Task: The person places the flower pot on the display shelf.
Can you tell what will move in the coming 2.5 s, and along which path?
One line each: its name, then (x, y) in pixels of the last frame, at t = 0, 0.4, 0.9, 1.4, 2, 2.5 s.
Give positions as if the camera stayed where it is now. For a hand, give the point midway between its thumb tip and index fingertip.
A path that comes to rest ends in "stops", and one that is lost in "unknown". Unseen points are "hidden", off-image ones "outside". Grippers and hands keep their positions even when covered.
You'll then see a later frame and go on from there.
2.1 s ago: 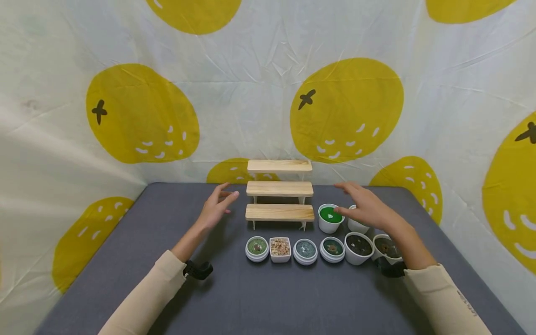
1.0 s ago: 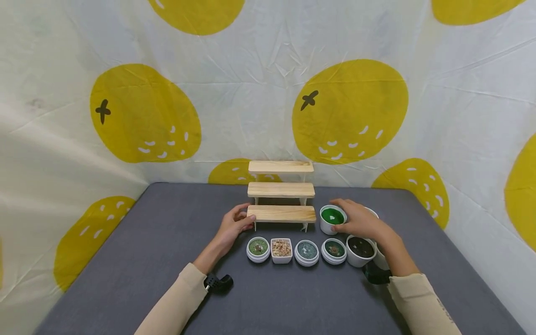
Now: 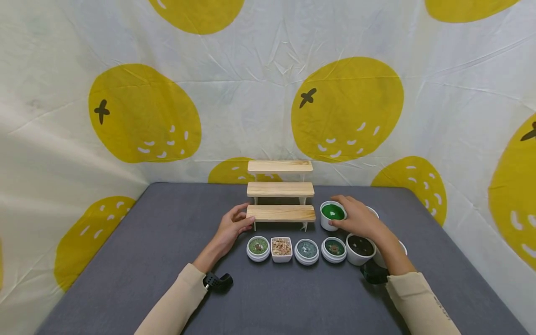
white round pot with bright green filling: (332, 216) (333, 208) (332, 201) (330, 195) (323, 187) (316, 182)
right hand: (336, 211) (337, 204) (337, 196) (334, 189) (327, 182) (319, 176)

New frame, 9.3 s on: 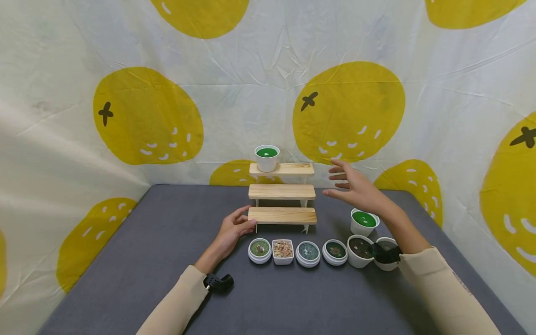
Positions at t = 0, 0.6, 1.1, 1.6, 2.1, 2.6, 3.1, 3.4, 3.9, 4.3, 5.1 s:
white round pot with bright green filling: (363, 222) (363, 222) (363, 222) (363, 222) (364, 222) (365, 221) (367, 215) (366, 210) (360, 204) (353, 199) (339, 191)
right hand: (332, 175) (365, 194) (374, 204) (373, 212) (371, 218) (372, 219) (373, 212) (373, 207) (366, 200) (360, 194) (344, 187)

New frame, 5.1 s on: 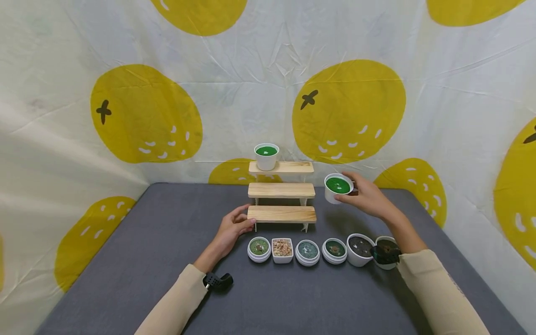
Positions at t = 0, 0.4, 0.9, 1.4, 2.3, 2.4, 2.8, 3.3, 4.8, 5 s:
white round pot with bright green filling: (338, 188) (331, 184) (322, 177) (315, 172) (305, 163) (305, 161) (302, 159) stops
right hand: (343, 185) (336, 180) (327, 174) (320, 168) (313, 159) (311, 158) (310, 155) stops

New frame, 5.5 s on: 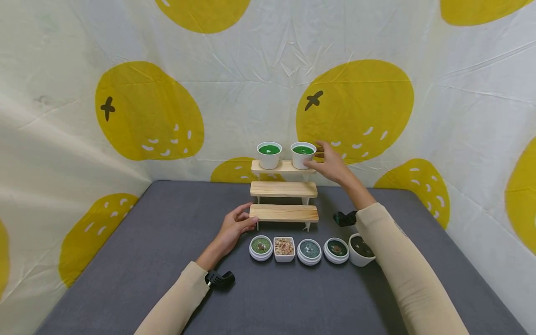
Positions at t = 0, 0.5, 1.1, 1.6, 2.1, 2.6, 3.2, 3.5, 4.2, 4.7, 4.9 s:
white round pot with dark brown soil: hidden hidden (391, 254) (391, 254) (391, 254) (391, 254) (391, 254) (391, 254) (393, 252) (394, 247) (395, 243)
right hand: (316, 152) (322, 155) (336, 168) (349, 182) (365, 196) (379, 220) (390, 238) (394, 246) (398, 250) (398, 246) (399, 240)

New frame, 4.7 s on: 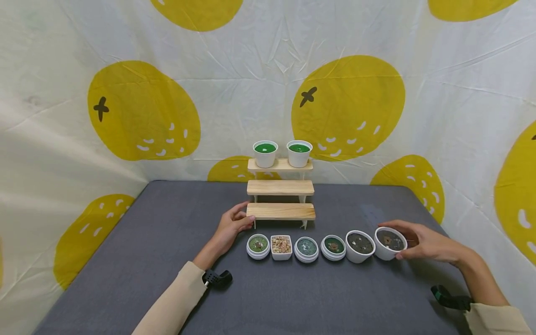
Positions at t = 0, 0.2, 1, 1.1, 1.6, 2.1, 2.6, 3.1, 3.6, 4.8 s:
white round pot with dark brown soil: (389, 243) (390, 239) (382, 225) (379, 223) (365, 212) (354, 202) (341, 195) (326, 190) (315, 188) (287, 181)
right hand: (395, 242) (396, 236) (387, 220) (385, 218) (370, 210) (359, 200) (346, 193) (330, 189) (320, 187) (293, 178)

